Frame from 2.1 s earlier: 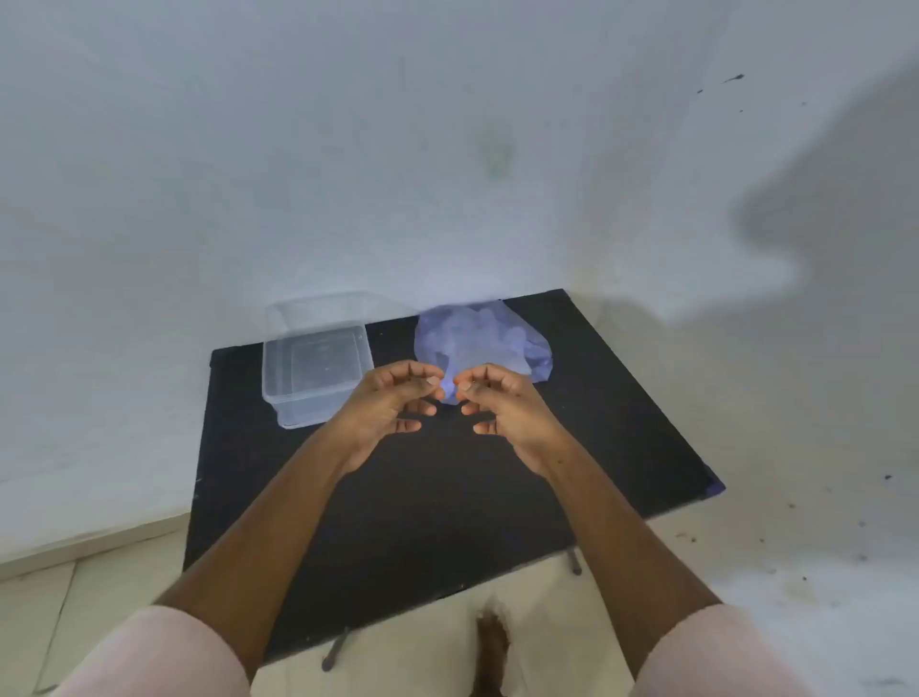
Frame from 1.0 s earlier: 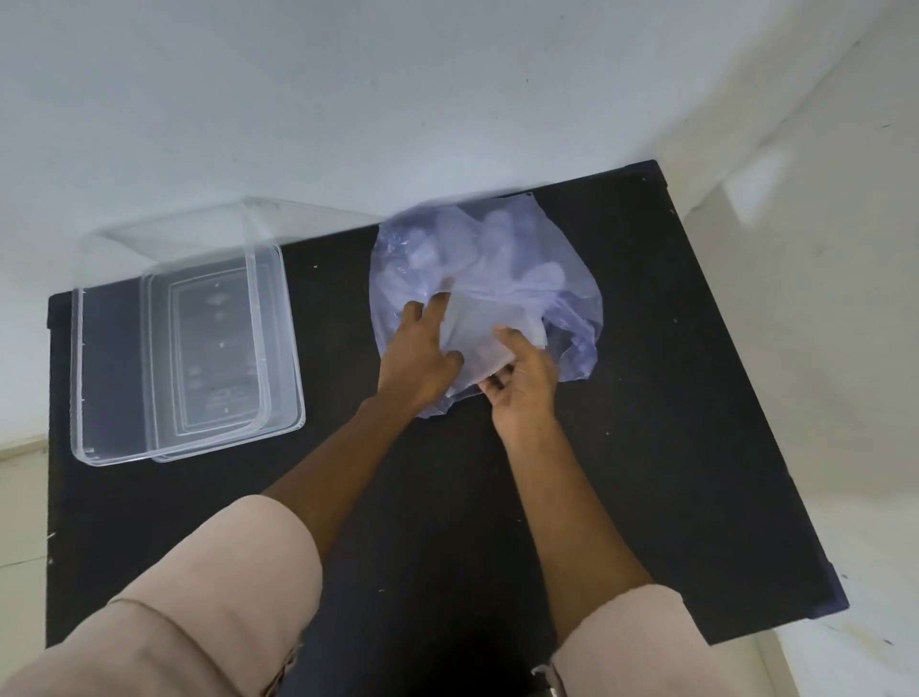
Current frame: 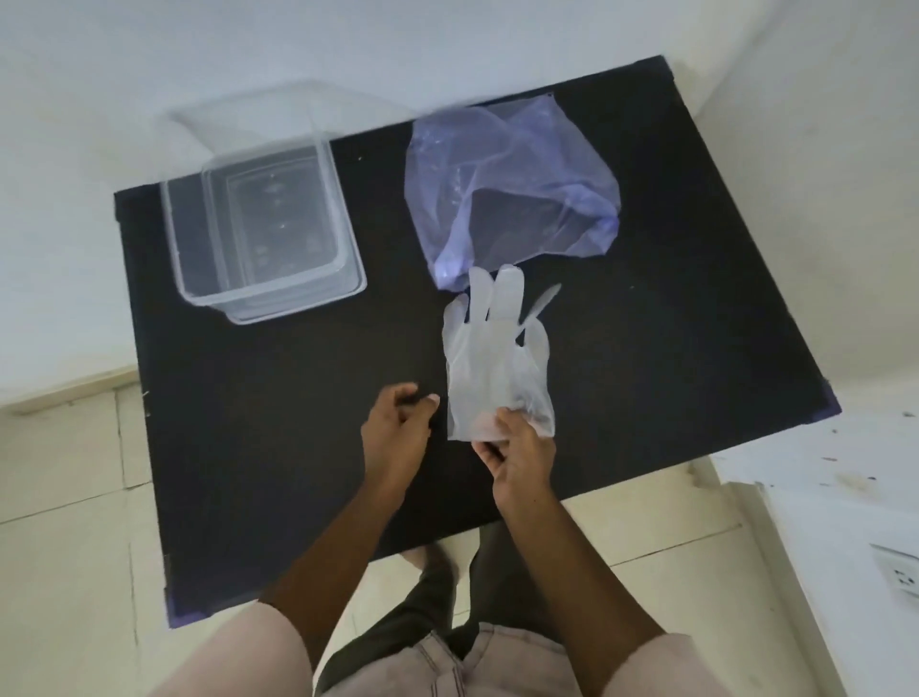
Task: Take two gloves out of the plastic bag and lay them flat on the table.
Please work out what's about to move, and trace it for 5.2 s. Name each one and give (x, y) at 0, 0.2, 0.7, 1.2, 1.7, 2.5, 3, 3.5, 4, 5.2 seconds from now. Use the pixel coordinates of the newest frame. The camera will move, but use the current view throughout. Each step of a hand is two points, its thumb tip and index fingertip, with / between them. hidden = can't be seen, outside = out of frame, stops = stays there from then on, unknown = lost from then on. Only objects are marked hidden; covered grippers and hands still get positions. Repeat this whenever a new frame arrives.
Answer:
clear plastic glove: (497, 366) (449, 404) (397, 423) (390, 425) (390, 427) (389, 430) (390, 428) (385, 425) (392, 421) (434, 313)
clear plastic glove: (497, 366) (456, 396) (413, 410) (409, 412) stops
left hand: (431, 399)/(424, 398) (423, 439)/(420, 449) (364, 459)/(371, 466) (358, 493)/(367, 491) (368, 494)/(377, 481) (371, 487)/(379, 492) (353, 486)/(363, 487) (361, 460)/(385, 449) (415, 528)/(392, 471) (428, 554)/(406, 480)
right hand: (489, 412)/(509, 405) (456, 448)/(474, 443) (444, 448)/(475, 429) (393, 505)/(400, 465) (389, 508)/(403, 479) (384, 488)/(403, 476) (401, 473)/(414, 469) (364, 485)/(406, 455) (408, 451)/(420, 450) (475, 238)/(475, 242)

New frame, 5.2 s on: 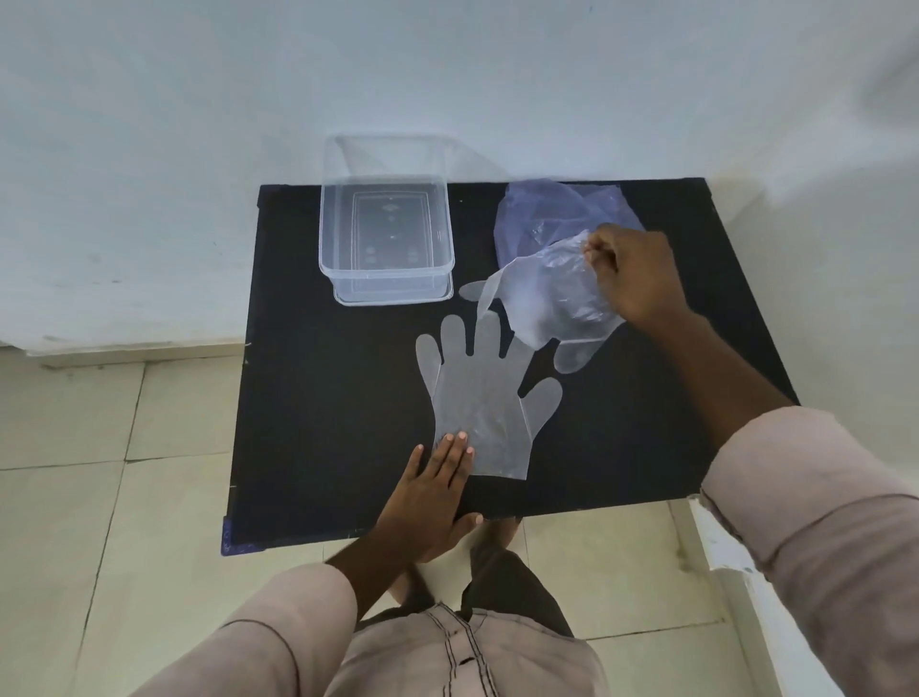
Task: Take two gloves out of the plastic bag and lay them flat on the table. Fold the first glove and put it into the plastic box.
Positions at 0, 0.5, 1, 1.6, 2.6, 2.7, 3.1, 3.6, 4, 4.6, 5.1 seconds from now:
clear plastic glove: (553, 295) (568, 299) (539, 297) (497, 282) (317, 380) (319, 398) (309, 404) (320, 408) (332, 411) (324, 427) (306, 412)
left hand: (484, 513)/(471, 449) (537, 280)/(520, 218) (547, 217)/(529, 225) (443, 225)/(430, 232) (266, 436)/(271, 425) (270, 449)/(275, 441) (277, 449)/(254, 405) (319, 443)/(281, 411) (325, 447)/(284, 413) (313, 454)/(264, 430) (316, 425)/(280, 395)
right hand: (595, 247)/(589, 252) (563, 232)/(566, 247) (635, 283)/(623, 248) (557, 224)/(560, 217) (342, 448)/(345, 437) (340, 463)/(343, 446) (340, 463)/(357, 416) (315, 421)/(343, 366) (365, 385)/(395, 339) (286, 357)/(273, 379) (334, 359)/(306, 384)

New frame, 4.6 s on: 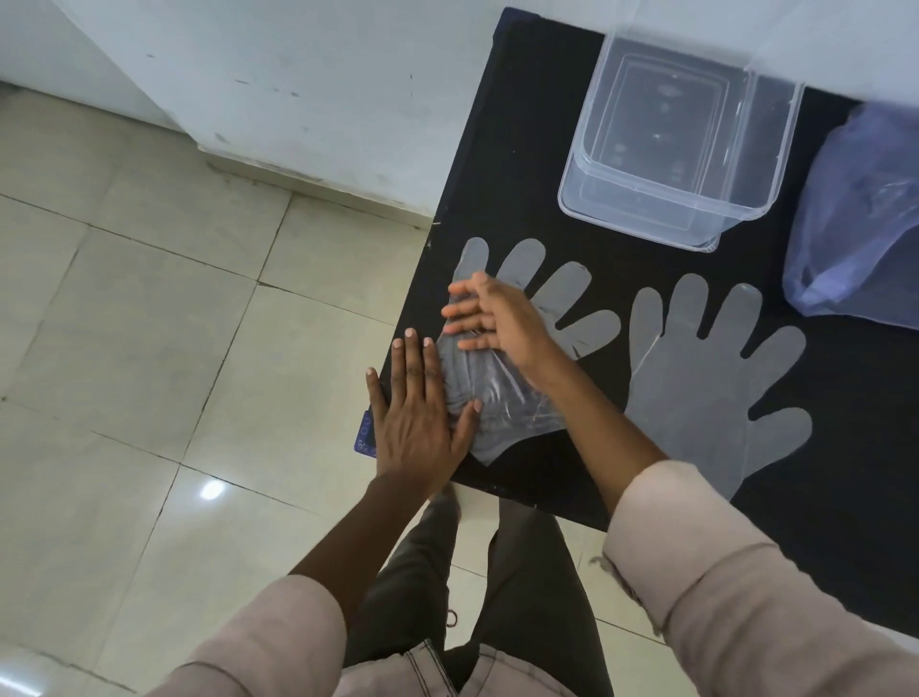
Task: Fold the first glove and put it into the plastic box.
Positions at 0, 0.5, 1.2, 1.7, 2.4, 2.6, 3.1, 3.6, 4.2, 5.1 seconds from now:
clear plastic glove: (495, 366) (490, 346) (498, 348) (486, 364) (491, 352) (491, 355) (497, 347) (508, 347) (530, 344) (706, 157)
left hand: (476, 394)/(426, 341) (511, 375)/(469, 315) (412, 366)/(408, 374) (414, 374)/(410, 392) (422, 358)/(423, 372) (411, 354)/(412, 357) (452, 391)/(460, 318) (476, 317)/(482, 311) (488, 301)/(493, 304) outside
right hand: (484, 267)/(454, 285) (541, 291)/(492, 307) (497, 418)/(499, 422) (471, 482)/(522, 438) (488, 439)/(504, 432) (504, 423)/(517, 422) (552, 354)/(560, 358) (544, 367)/(566, 344) (588, 321)/(580, 328) (905, 4)/(877, 10)

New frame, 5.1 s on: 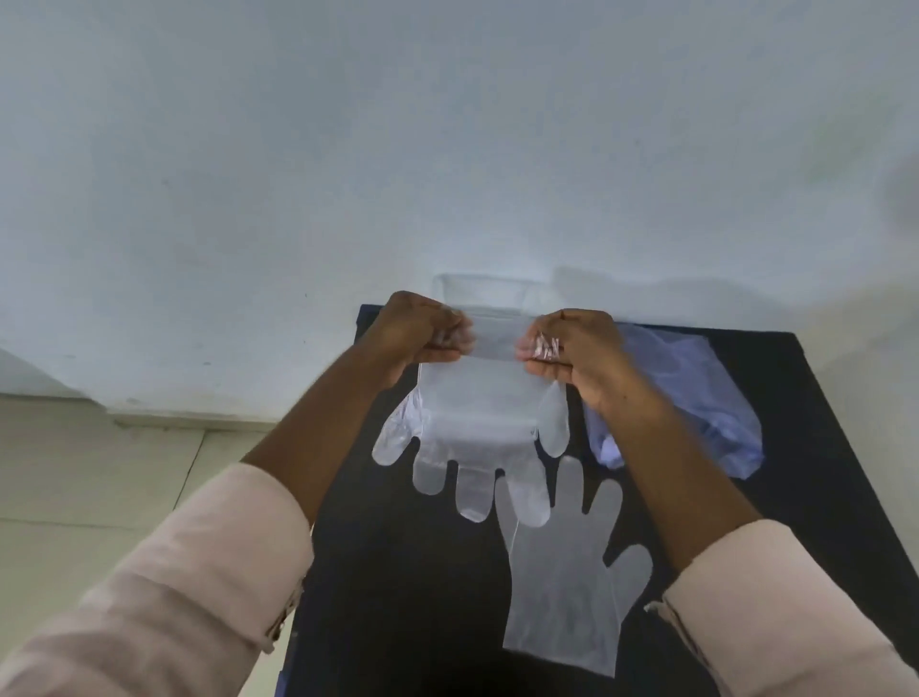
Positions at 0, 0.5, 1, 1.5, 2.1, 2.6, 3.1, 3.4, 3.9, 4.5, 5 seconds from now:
clear plastic glove: (481, 405) (502, 260) (491, 296) (490, 276) (495, 256) (488, 318) (488, 333) (487, 349) (488, 310) (507, 196) (509, 252)
left hand: (458, 316)/(465, 327) (486, 172)/(498, 173) (463, 308)/(473, 309) (469, 211)/(483, 211) (473, 256)/(484, 264) (470, 333)/(474, 338) (470, 341)/(472, 349) (470, 353)/(472, 361) (468, 249)/(478, 256) (482, 111)/(492, 117) (475, 268)/(480, 271)
right hand: (540, 328)/(530, 331) (566, 177)/(557, 172) (525, 314)/(515, 315) (530, 217)/(522, 221) (536, 273)/(523, 271) (509, 336)/(502, 337) (516, 340)/(510, 348) (514, 354)/(509, 361) (534, 268)/(528, 270) (568, 121)/(559, 127) (552, 271)/(541, 282)

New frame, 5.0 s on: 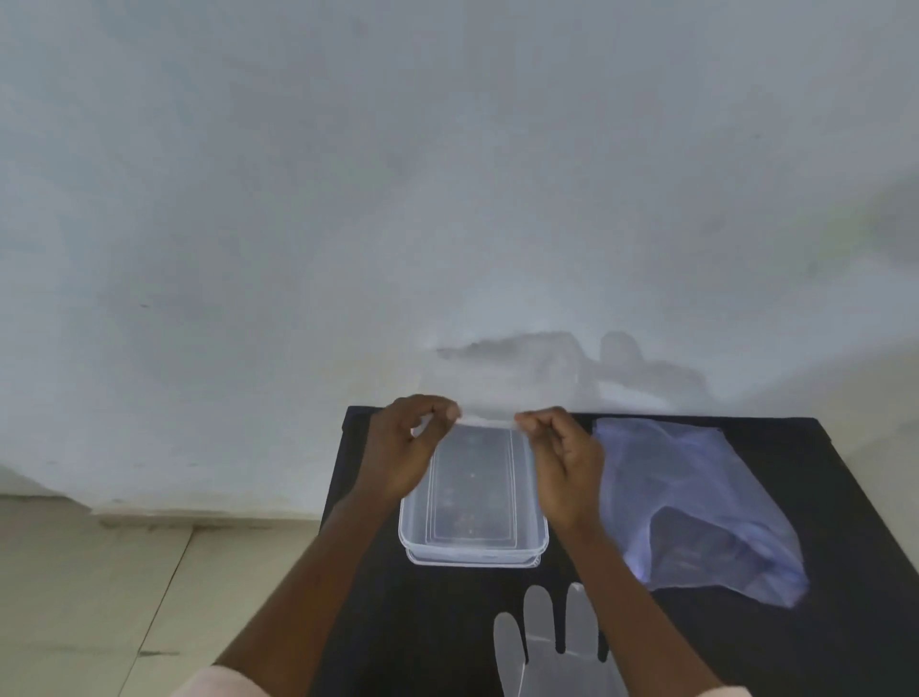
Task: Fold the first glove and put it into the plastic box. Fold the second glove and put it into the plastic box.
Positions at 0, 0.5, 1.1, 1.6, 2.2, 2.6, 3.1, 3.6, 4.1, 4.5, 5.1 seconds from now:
clear plastic glove: (488, 385) (477, 445) (471, 468) (469, 482) (470, 496) stops
clear plastic glove: (557, 673) (557, 673) (557, 673) (557, 673) (557, 673) (557, 673) (557, 673) outside outside outside outside
left hand: (450, 410)/(457, 412) (443, 487)/(440, 488) (440, 500)/(433, 502) (445, 524)/(435, 525) (454, 478)/(456, 463) (511, 516)/(520, 511) outside outside outside outside outside
right hand: (533, 417)/(522, 425) (499, 488)/(498, 496) (485, 515)/(487, 509) (505, 545)/(495, 526) (493, 490)/(484, 475) (529, 509)/(520, 506) outside outside outside outside outside

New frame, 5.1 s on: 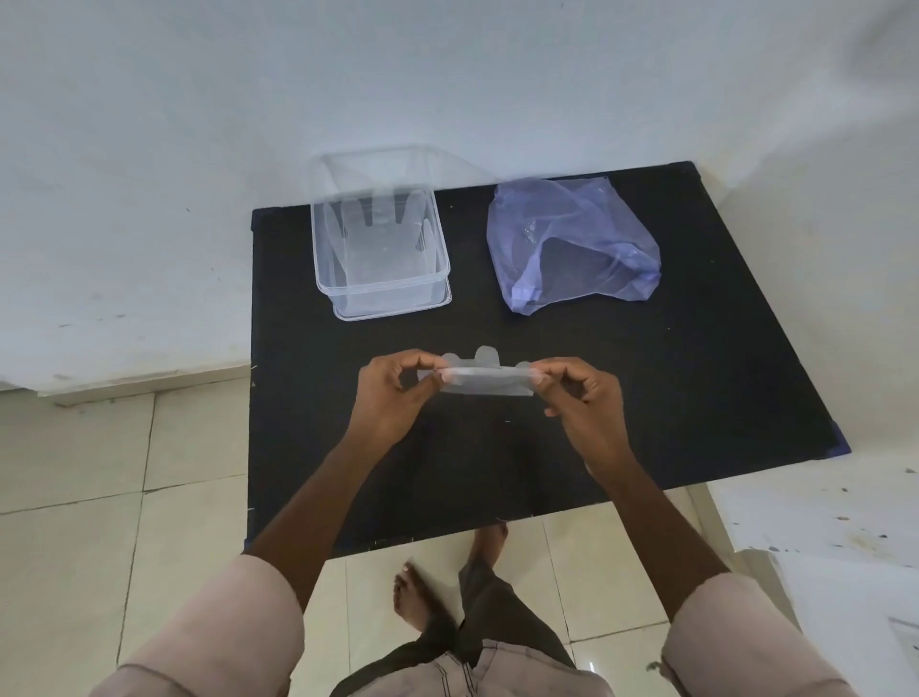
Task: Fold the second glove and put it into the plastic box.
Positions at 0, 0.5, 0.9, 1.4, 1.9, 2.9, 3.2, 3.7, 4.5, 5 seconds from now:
clear plastic glove: (488, 378) (453, 348) (436, 331) (409, 281) (355, 142) (373, 207) (378, 219) (377, 237) stops
left hand: (445, 372)/(447, 366) (400, 322)/(403, 328) (368, 284)/(381, 291) (344, 187)/(358, 202) (279, 24)/(288, 25) (350, 212)/(351, 219) (354, 236)/(353, 242) (365, 262)/(358, 266) (379, 284)/(379, 277) (378, 284)/(376, 281)
right hand: (538, 372)/(533, 366) (511, 318)/(500, 326) (480, 297)/(471, 302) (446, 184)/(438, 186) (374, 13)/(367, 12) (385, 205)/(386, 214) (385, 218)/(388, 226) (403, 266)/(398, 262) (374, 247)/(368, 254) (381, 207)/(375, 180)

